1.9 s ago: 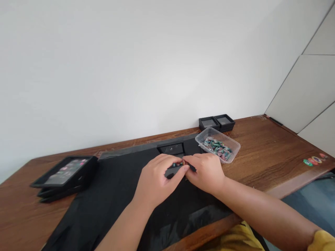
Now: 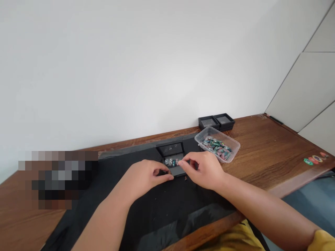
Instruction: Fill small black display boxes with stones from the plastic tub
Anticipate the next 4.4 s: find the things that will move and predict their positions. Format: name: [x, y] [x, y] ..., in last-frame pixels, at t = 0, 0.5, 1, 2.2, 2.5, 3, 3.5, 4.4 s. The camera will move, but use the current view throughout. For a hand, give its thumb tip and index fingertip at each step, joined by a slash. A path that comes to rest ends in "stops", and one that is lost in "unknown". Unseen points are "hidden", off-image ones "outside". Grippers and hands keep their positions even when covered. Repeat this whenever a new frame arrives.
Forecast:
left hand: [172, 173]/[169, 175] [170, 169]/[165, 174] [171, 168]/[167, 175] [171, 171]/[166, 176] [168, 174]/[171, 175] [169, 173]/[169, 172] [168, 171]/[170, 168] [168, 170]/[165, 169]
right hand: [179, 162]/[182, 167] [181, 159]/[186, 170] [181, 160]/[187, 170] [181, 162]/[190, 173] [181, 163]/[186, 173] [179, 163]/[187, 174] [203, 141]/[205, 144] [216, 145]/[211, 142]

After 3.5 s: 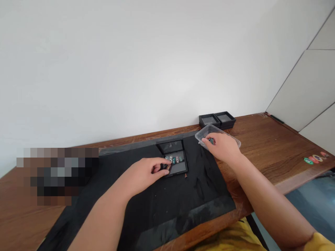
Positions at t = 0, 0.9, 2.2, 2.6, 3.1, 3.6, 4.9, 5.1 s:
small green and silver stone: hidden [214, 143] [180, 165] [179, 167] hidden hidden [173, 168] [172, 168]
left hand: [168, 168]/[169, 166] [168, 168]/[165, 166] [182, 168]/[185, 162] [183, 172]/[184, 163] [177, 178]/[183, 166] [178, 179]/[183, 167] [174, 169]/[172, 169] [174, 168]/[170, 170]
right hand: [204, 139]/[206, 142] [216, 144]/[212, 140] [180, 161]/[183, 157] [178, 165]/[178, 162] [175, 174]/[178, 167] [174, 173]/[178, 167] [204, 135]/[203, 137] [212, 142]/[209, 139]

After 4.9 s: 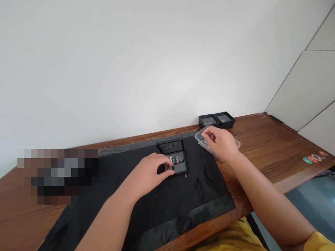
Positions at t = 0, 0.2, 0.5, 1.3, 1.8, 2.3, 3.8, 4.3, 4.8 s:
small glittery green stone: hidden hidden hidden [189, 146] [182, 158] [183, 159] [185, 152] [181, 161] [179, 162]
left hand: [174, 169]/[172, 169] [174, 169]/[170, 171] [173, 167]/[172, 164] [177, 163]/[174, 159] [182, 163]/[183, 154] [181, 163]/[184, 157] [193, 180]/[193, 186] [181, 160]/[177, 167] [181, 161]/[175, 168]
right hand: [203, 135]/[203, 137] [212, 142]/[209, 139] [212, 149]/[210, 147] [189, 147]/[190, 150] [180, 158]/[183, 161] [179, 163]/[184, 165] [183, 149]/[187, 155] [177, 162]/[184, 163] [175, 167]/[186, 167]

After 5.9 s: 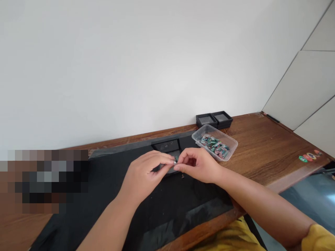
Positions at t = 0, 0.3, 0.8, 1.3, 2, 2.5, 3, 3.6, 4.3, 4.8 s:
small glittery green stone: [175, 162] [176, 162] [176, 160] [176, 159] [170, 165] [170, 166] [170, 168] [170, 168] hidden hidden
small dark green stone: hidden hidden hidden hidden hidden hidden hidden hidden [191, 147] [180, 162]
left hand: [171, 159]/[173, 165] [173, 161]/[175, 165] [177, 161]/[178, 158] [175, 160]/[179, 154] [170, 166]/[173, 163] [169, 166]/[169, 164] [162, 156]/[160, 161] [158, 157]/[163, 156] [178, 162]/[183, 158] [181, 158]/[183, 167]
right hand: [168, 172]/[179, 167] [168, 174]/[180, 166] [170, 167]/[179, 166] [173, 161]/[178, 163] [178, 152]/[183, 157] [186, 143]/[187, 141] [206, 133]/[207, 137] [212, 142]/[207, 141] [191, 148]/[193, 146] [180, 162]/[183, 162]

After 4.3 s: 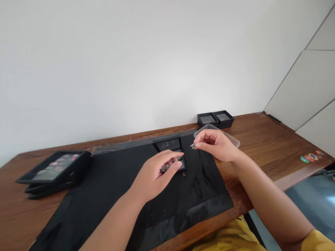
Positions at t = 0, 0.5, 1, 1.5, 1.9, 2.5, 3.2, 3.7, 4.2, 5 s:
small dark green stone: [193, 146] [182, 160] [182, 159] [182, 158] [180, 158] [182, 157] [185, 150] [184, 151] [184, 151] hidden
left hand: [179, 160]/[184, 156] [182, 156]/[184, 165] [184, 156]/[178, 175] [184, 159]/[174, 175] [184, 160]/[181, 167] [180, 160]/[180, 163] [177, 162]/[170, 174] [177, 163]/[170, 173] [176, 164]/[171, 173] [176, 167]/[171, 171]
right hand: [193, 146]/[194, 144] [182, 160]/[185, 160] [181, 158]/[184, 158] [179, 161]/[182, 158] [177, 162]/[182, 159] [180, 158]/[185, 156] [185, 149]/[190, 151] [184, 152]/[188, 153] [185, 151]/[188, 153] unknown

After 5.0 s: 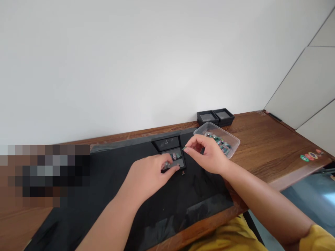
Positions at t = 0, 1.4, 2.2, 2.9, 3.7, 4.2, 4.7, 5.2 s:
small dark green stone: hidden [183, 149] [182, 151] [181, 153] [180, 155] stops
left hand: [175, 165]/[170, 169] [174, 163]/[171, 173] [173, 164]/[179, 163] [167, 162]/[172, 160] [173, 163]/[174, 165] stops

